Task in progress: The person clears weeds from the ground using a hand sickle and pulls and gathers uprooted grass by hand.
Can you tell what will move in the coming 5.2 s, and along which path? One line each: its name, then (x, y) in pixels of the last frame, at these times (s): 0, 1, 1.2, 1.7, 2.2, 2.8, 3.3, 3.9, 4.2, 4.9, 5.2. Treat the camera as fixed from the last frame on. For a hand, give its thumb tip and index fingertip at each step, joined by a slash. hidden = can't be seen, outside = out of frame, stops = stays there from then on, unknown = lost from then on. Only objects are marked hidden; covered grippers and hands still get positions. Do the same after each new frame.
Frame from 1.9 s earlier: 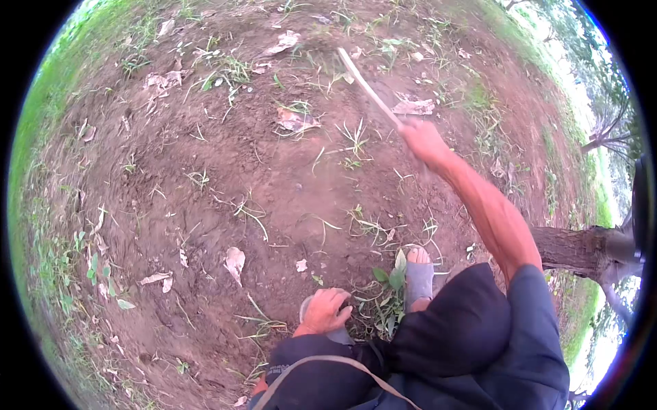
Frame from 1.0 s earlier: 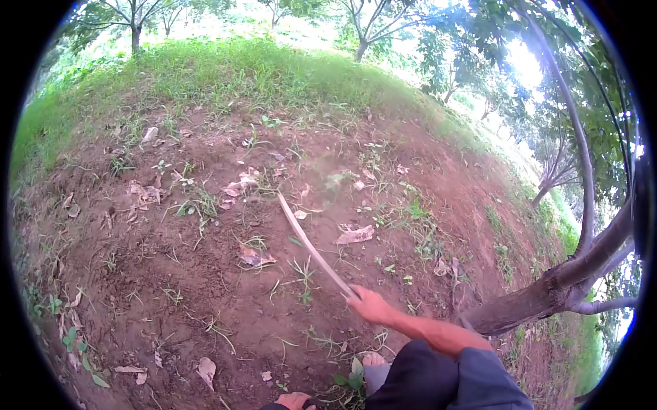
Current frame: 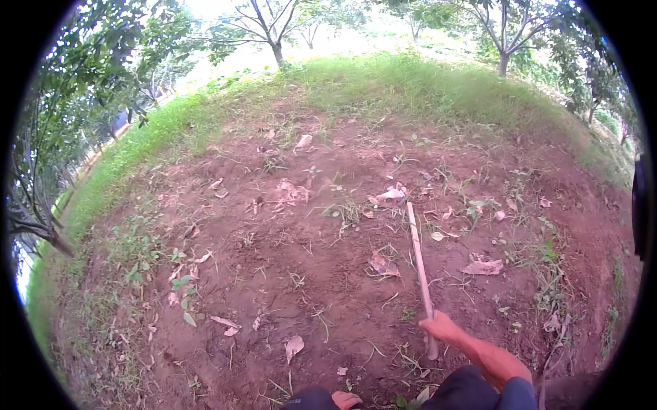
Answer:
wooden-handled sickle: (421, 272) (504, 298) (494, 289) (513, 347) (522, 345) (532, 345) (549, 359) (536, 384) (555, 351) (560, 312) (522, 365)
left hand: outside/(363, 402) (390, 395)/(392, 389) (431, 385)/(428, 380) (455, 368)/(451, 365) (428, 367)/(434, 360) (419, 367)/(429, 361) (422, 368)/(431, 362) (419, 367)/(429, 361) (424, 364)/(434, 357) stops
right hand: (422, 322)/(426, 326) (506, 336)/(503, 343) (492, 321)/(488, 328) (502, 404)/outside (508, 392)/(501, 400) (517, 379)/(506, 391) (536, 380)/(526, 388) outside (543, 373)/(534, 381) (553, 323)/(546, 331) (507, 403)/outside

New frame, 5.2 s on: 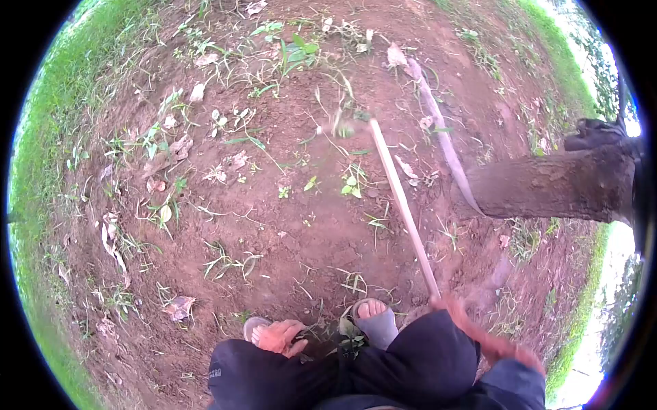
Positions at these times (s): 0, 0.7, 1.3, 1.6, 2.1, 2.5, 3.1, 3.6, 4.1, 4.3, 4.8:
wooden-handled sickle: (408, 217) (374, 165) (305, 136) (338, 157) (320, 126) (338, 181) (313, 205) (220, 160) (302, 214) (231, 194) (228, 178)
left hand: (306, 342)/(301, 327) (306, 342)/(302, 327) (304, 344)/(300, 328) (302, 342)/(299, 326) (300, 340)/(296, 325) (303, 343)/(301, 327) (301, 343)/(298, 326) (301, 343)/(297, 327) (300, 344)/(298, 329) (298, 345)/(297, 329) (200, 288)/(188, 280)
right hand: (434, 286)/(436, 301) (392, 207)/(393, 220) (317, 156)/(322, 171) (370, 216)/(372, 225) (337, 164)/(342, 170) (378, 252)/(379, 247) (371, 280)/(373, 264) (241, 184)/(254, 195) (376, 282)/(385, 270) (267, 229)/(284, 224) (290, 230)/(303, 220)

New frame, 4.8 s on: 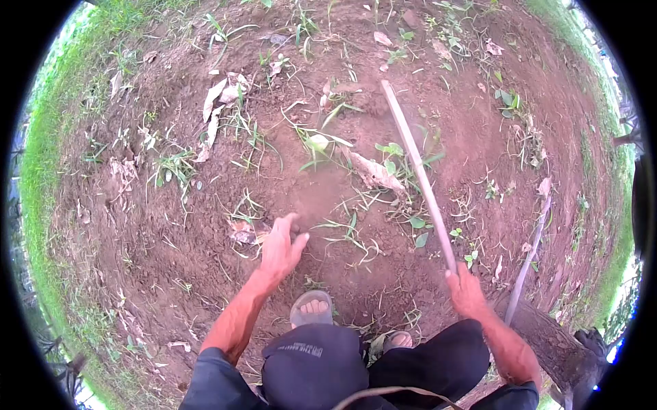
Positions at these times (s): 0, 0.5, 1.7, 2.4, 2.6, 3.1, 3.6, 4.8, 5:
wooden-handled sickle: (423, 179) (415, 150) (457, 121) (481, 70) (488, 77) (492, 128) (517, 162) (456, 125) (470, 117)
left hand: (307, 239)/(299, 220) (308, 226)/(295, 208) (281, 217)/(290, 222) (479, 104)/(447, 110) (485, 105)/(459, 107) (469, 125)/(456, 120) (469, 120)/(449, 121) (368, 35)/(372, 23) (389, 45)/(390, 42)
right hand: (446, 266)/(452, 264) (452, 236)/(458, 228) (472, 175)/(476, 185) (482, 87)/(481, 101) (489, 106)/(489, 118) (506, 178)/(505, 189) (524, 211)/(522, 218) (479, 202)/(485, 206) (474, 193)/(478, 202)

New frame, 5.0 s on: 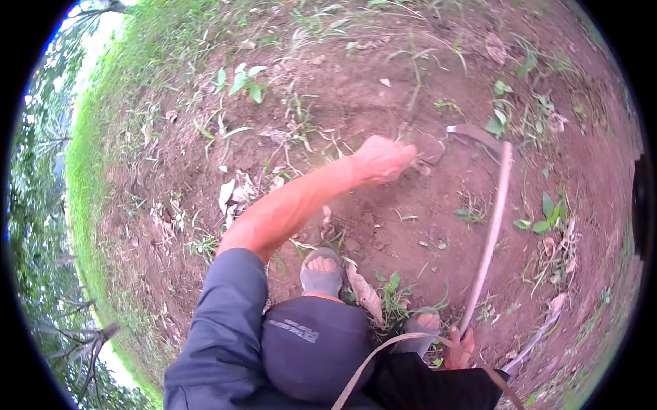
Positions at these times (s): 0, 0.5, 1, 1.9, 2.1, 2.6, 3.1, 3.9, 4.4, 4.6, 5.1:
wooden-handled sickle: (493, 236) (486, 230) (462, 207) (442, 203) (438, 208) (414, 192) (339, 139) (218, 134) (202, 174) (257, 169) (201, 164)
small broad-leaved weed: (241, 82) (241, 82) (241, 82) (236, 92) (250, 94) (308, 211) (244, 242) (244, 242) (244, 242) (244, 242) hidden
thin grass tuft: (300, 115) (300, 115) (334, 168) (356, 169) stops
leafy grass clump: (203, 247) (203, 247) (203, 247) (203, 247) (203, 247) (203, 247) (203, 247) (206, 240) (215, 244) (226, 254) (230, 283)
left hand: (402, 161)/(405, 153) (376, 130)/(379, 123) (315, 157)/(311, 154) (255, 94)/(255, 90) (265, 110)/(263, 113) (292, 244)/(297, 234) (264, 259)/(261, 239) (213, 243)/(198, 231) (216, 252)/(217, 254) (233, 261)/(235, 263) (221, 263)/(203, 257)
right hand: (453, 328)/(455, 334) (443, 320)/(445, 324) (432, 311)/(436, 313) (419, 310)/(425, 318) (416, 295)/(422, 304) (404, 280)/(418, 287) (372, 267)/(398, 260) (250, 159)/(264, 150) (228, 177)/(233, 171) (304, 169)/(310, 160) (244, 179)/(248, 168)

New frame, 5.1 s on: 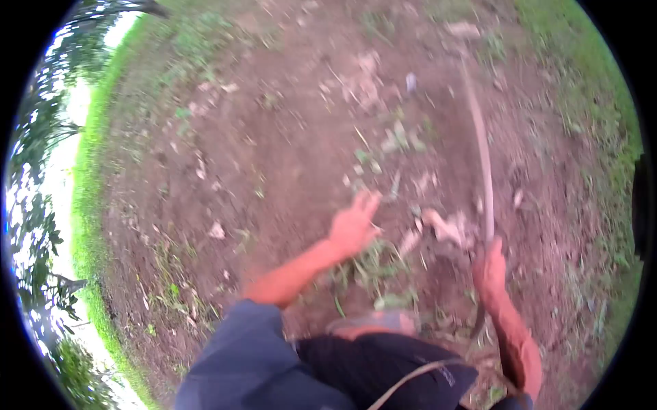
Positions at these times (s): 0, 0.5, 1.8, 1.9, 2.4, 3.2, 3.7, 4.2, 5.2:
wooden-handled sickle: (487, 179) (464, 231) (544, 362) (552, 362) (551, 389) (527, 370) outside (485, 396) (459, 391)
bunch of long grass: hidden hidden hidden hidden hidden hidden (577, 260) (581, 316) (563, 346)
left hand: (379, 230)/(376, 198) (378, 226)/(371, 225) (454, 328)/(448, 315) (465, 327)/(458, 314) (492, 392)/(485, 378) (566, 271)/(569, 245) (567, 274)/(568, 262) (568, 343)/(577, 329) (565, 346)/(572, 344)
right hand: (481, 255)/(489, 255) (469, 312)/(480, 306) (540, 385)/(544, 371) (548, 387)/(551, 372) (552, 406)/(555, 390) outside outside (472, 399)/(463, 400) (435, 398)/(428, 402)

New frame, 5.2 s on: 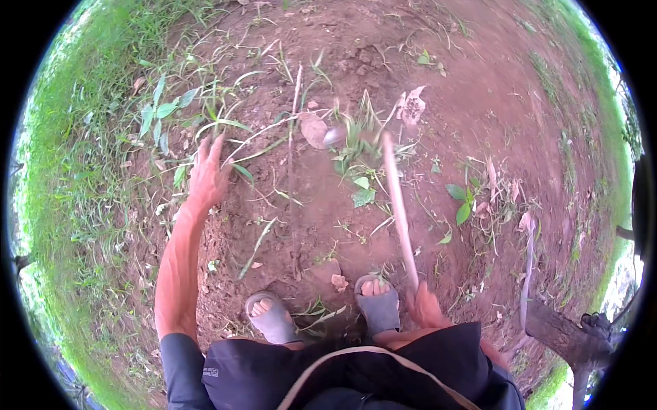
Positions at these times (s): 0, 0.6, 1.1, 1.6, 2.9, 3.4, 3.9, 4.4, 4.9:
wooden-handled sickle: (400, 217) (446, 170) (445, 167) (445, 167) (447, 169) (400, 146) (267, 179) (198, 203) (186, 224)
bunch of long grass: (234, 162) (257, 215) (257, 203) (243, 209) (195, 170) (225, 222) (176, 214) (187, 236) (144, 229)
handful of cut weeds: (341, 62) (341, 62) (405, 92) (367, 178) (394, 185) (394, 185) (394, 185) hidden hidden
left hand: (231, 159)/(221, 138) (265, 225)/(259, 222) (256, 204)/(249, 201) (257, 206)/(250, 200) (194, 186)/(189, 183) (219, 234)/(215, 225) (175, 226)/(161, 220) (178, 248)/(174, 239) (142, 248)/(143, 246)
right hand: (406, 294)/(417, 291) (432, 184)/(441, 160) (363, 111)/(378, 104) (354, 209)/(356, 202) (430, 211)/(446, 195) (410, 247)/(419, 238) (330, 224)/(323, 192) (234, 217)/(225, 194) (219, 236)/(213, 214)

